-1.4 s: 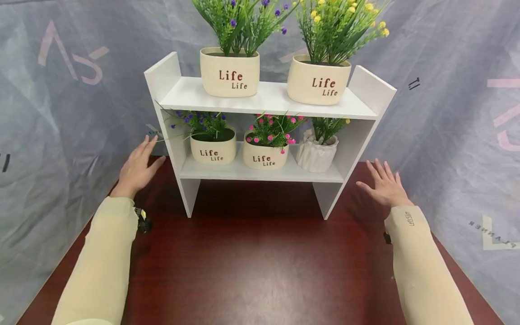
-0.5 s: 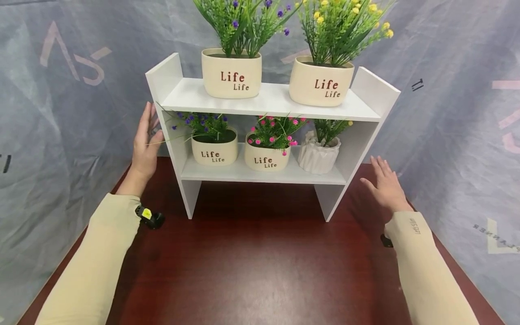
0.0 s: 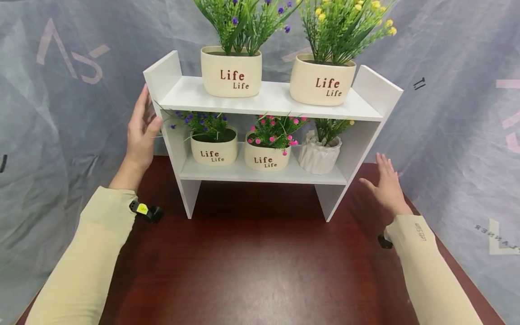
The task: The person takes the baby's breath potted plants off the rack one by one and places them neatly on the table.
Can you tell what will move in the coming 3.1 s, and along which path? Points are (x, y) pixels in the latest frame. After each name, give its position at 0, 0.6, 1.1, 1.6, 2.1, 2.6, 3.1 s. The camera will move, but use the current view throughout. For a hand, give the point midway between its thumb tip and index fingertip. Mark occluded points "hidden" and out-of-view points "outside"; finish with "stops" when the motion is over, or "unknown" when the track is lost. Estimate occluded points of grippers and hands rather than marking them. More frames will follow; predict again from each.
left hand: (152, 99) (165, 104) (166, 108) stops
right hand: (371, 165) (379, 155) (393, 134) (405, 89) (338, 63) (289, 65) (274, 60)

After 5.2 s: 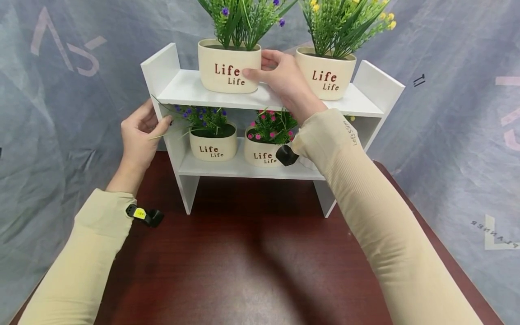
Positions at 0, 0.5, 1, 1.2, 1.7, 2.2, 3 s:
purple baby's breath in cream Life pot: (230, 53) (229, 54) (229, 54) (230, 54) (234, 55) (233, 55) (235, 40)
right hand: (251, 62) (248, 63) (241, 67) (243, 67) (248, 64) (252, 59) (256, 54)

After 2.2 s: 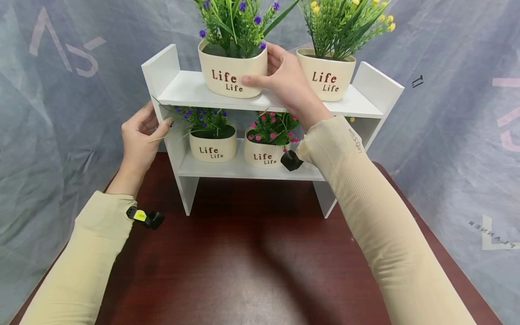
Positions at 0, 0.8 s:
purple baby's breath in cream Life pot: (233, 56) (236, 41)

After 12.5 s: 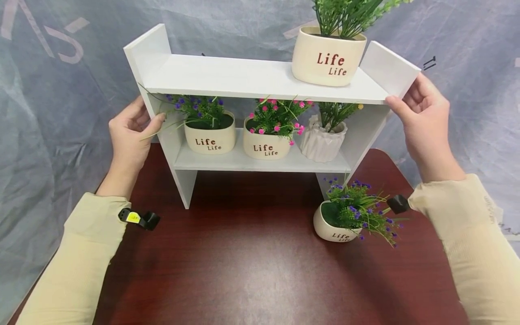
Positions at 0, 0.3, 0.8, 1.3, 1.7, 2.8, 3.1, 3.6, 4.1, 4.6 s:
left hand: (158, 101) (157, 100) (156, 100) (144, 88) (127, 73) (148, 21) (178, 9) (207, 13) (224, 13) (247, 15)

